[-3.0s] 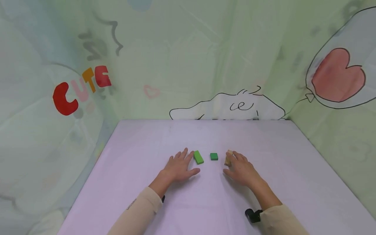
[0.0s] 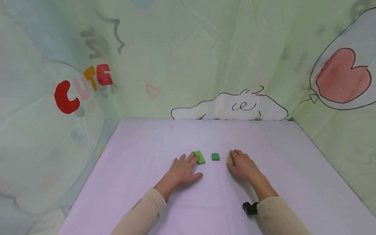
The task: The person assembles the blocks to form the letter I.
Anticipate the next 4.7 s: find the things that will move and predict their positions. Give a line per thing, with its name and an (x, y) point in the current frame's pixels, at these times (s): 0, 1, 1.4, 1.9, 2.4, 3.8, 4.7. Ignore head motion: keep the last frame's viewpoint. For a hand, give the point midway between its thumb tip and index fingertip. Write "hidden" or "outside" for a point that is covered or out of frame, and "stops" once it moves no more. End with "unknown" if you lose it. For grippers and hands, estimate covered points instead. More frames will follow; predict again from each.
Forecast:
natural wooden block: (230, 158) (228, 160) (226, 161) (224, 164) (222, 166) (215, 170) (216, 171)
right hand: (238, 158) (236, 159) (234, 160) (231, 163) (229, 165) (222, 171) (223, 171)

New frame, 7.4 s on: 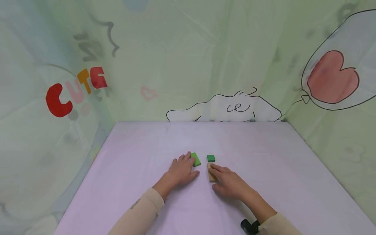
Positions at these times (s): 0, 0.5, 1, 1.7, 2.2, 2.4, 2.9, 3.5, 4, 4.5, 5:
light green rectangular block: (196, 159) (196, 159) (196, 159) (195, 158) (196, 161) (197, 162) (198, 166) (203, 177) (209, 184) (214, 187) (214, 186)
left hand: (205, 164) (204, 163) (206, 162) (206, 161) (207, 162) (207, 163) (209, 167) (214, 179) (221, 186) (225, 189) (224, 189)

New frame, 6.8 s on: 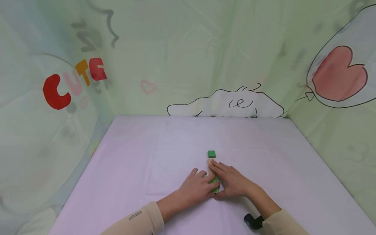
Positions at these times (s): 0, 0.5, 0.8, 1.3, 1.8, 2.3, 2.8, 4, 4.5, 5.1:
right hand: (220, 179) (220, 179) (219, 179) (220, 179) (220, 179) (219, 179) (220, 179) (221, 178) (224, 170) (227, 162)

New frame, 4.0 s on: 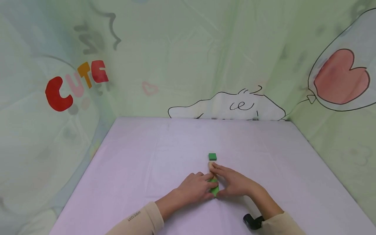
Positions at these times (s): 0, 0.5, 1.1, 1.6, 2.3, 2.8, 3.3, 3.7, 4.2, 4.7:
right hand: (221, 181) (224, 173) (228, 164) (227, 158) (223, 155) stops

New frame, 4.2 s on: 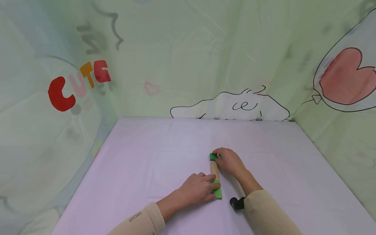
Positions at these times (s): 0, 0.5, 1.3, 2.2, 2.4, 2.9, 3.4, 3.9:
left hand: (227, 191) (227, 191) (227, 191) (227, 191) (227, 191) (228, 191) (225, 188) (225, 183)

